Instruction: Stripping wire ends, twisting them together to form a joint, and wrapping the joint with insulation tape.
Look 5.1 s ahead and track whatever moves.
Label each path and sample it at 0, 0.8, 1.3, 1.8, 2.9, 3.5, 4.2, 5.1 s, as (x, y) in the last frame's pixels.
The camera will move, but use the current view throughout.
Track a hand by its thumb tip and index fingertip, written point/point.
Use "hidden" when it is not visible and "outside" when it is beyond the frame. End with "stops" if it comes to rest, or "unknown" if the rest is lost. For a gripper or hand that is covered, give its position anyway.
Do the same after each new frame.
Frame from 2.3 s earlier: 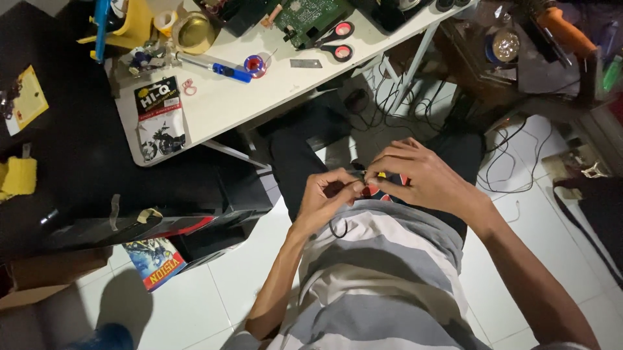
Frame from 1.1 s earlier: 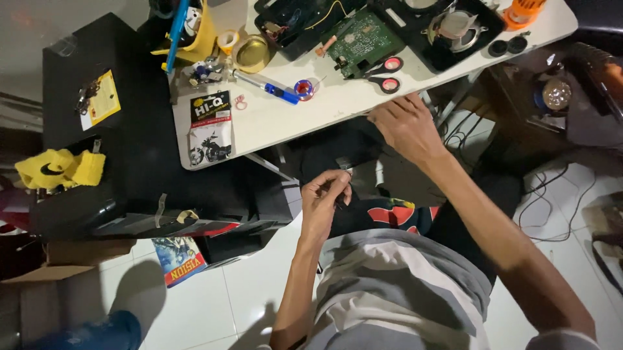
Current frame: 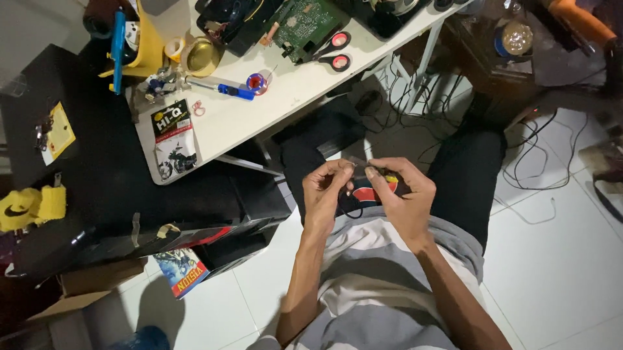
metal cutter blade: (358, 161) (367, 159) (369, 170) (366, 166) (361, 171) stops
right hand: (370, 172)/(371, 162) (372, 175)/(376, 163) (372, 179)/(383, 178) (377, 175)/(383, 154) (373, 177)/(372, 181) stops

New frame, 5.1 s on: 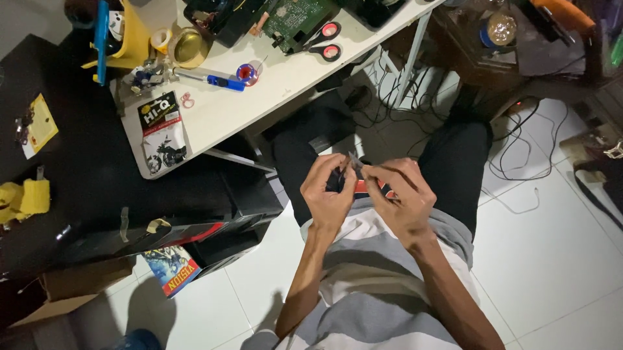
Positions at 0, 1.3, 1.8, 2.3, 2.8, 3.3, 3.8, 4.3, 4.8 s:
left hand: (351, 165)/(350, 161) (351, 167)/(356, 168) (349, 169)/(353, 168) (351, 162)/(354, 166) (358, 164)/(359, 165) (359, 166)/(359, 169) (358, 164)/(358, 172) (359, 169)/(356, 176) (359, 168)/(357, 171)
right hand: (370, 170)/(367, 170) (370, 170)/(368, 172) (370, 171)/(365, 172) (370, 167)/(371, 164) (370, 167)/(371, 155) (372, 168)/(369, 156) stops

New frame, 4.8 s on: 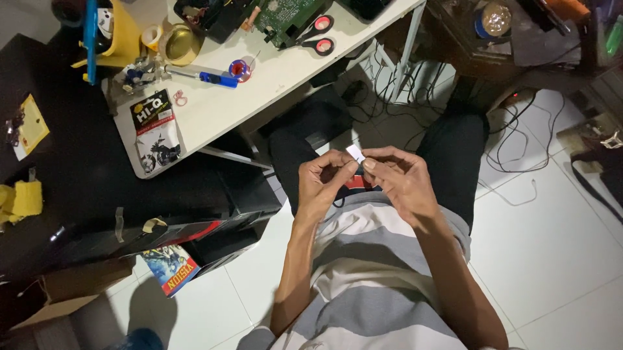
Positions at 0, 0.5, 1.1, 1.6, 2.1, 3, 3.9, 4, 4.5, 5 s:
thin black wire: (342, 182) (342, 182) (339, 174) stops
right hand: (365, 164)/(363, 150) (364, 165)/(365, 153) (365, 164)/(366, 156) (364, 164)/(364, 164) (366, 165)/(364, 168) (364, 163)/(361, 165) stops

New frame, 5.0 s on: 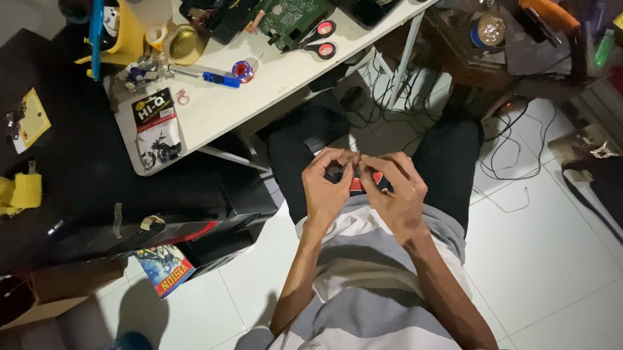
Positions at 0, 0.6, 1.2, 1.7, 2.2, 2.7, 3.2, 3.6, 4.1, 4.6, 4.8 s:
right hand: (364, 166)/(362, 162) (364, 166)/(362, 162) (367, 161)/(369, 149) (364, 160)/(363, 147) (363, 166)/(364, 152) (363, 167)/(363, 154) (366, 169)/(366, 155) (363, 164)/(366, 152) (368, 162)/(370, 152) (366, 163)/(363, 160) (365, 165)/(362, 163)

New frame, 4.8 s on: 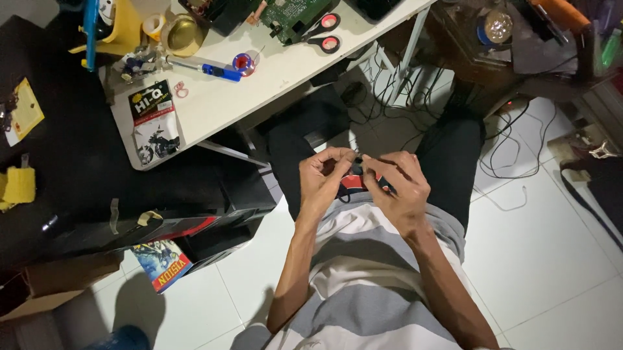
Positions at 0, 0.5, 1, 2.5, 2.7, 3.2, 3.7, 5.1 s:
metal cutter blade: (359, 157) (358, 156) (358, 156) (359, 124) (300, 83) (270, 69) stops
thin black wire: (343, 178) (339, 174) (338, 173) (324, 160) (299, 155) (288, 154) (312, 155) (332, 167)
left hand: (354, 157)/(354, 160) (352, 158)/(355, 158) (351, 157)/(354, 157) (334, 155)/(335, 157) (310, 148)/(313, 153) (298, 145)/(300, 154) (327, 153)/(327, 155) (338, 150)/(341, 149)
right hand: (366, 163)/(364, 161) (366, 163)/(364, 164) (366, 164)/(363, 161) (367, 134)/(367, 129) (312, 88)/(309, 85) (295, 114)/(286, 110) (334, 148)/(334, 142) (363, 140)/(353, 129)

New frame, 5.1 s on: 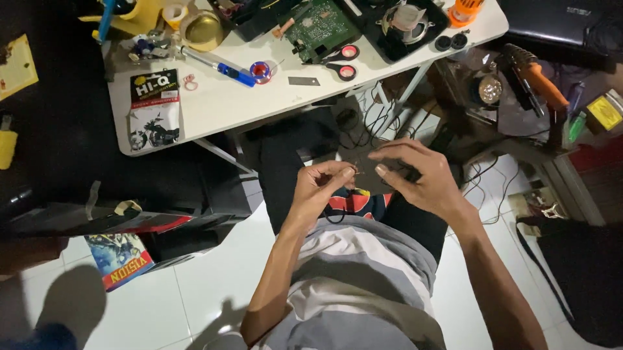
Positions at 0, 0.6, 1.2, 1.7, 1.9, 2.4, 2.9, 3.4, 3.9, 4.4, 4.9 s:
thin black wire: (343, 187) (334, 186) stops
left hand: (352, 172)/(354, 171) (357, 186)/(353, 187) (347, 183)/(345, 186) (349, 177)/(351, 175) stops
right hand: (381, 166)/(374, 155) (366, 181)/(367, 178) (357, 175)/(358, 176) (371, 179)/(368, 179) (370, 180)/(369, 169) (367, 185)/(365, 186) (359, 174)/(363, 178) (369, 178)/(370, 167) (374, 182)/(373, 180) (365, 183)/(363, 184) (361, 172)/(362, 179)

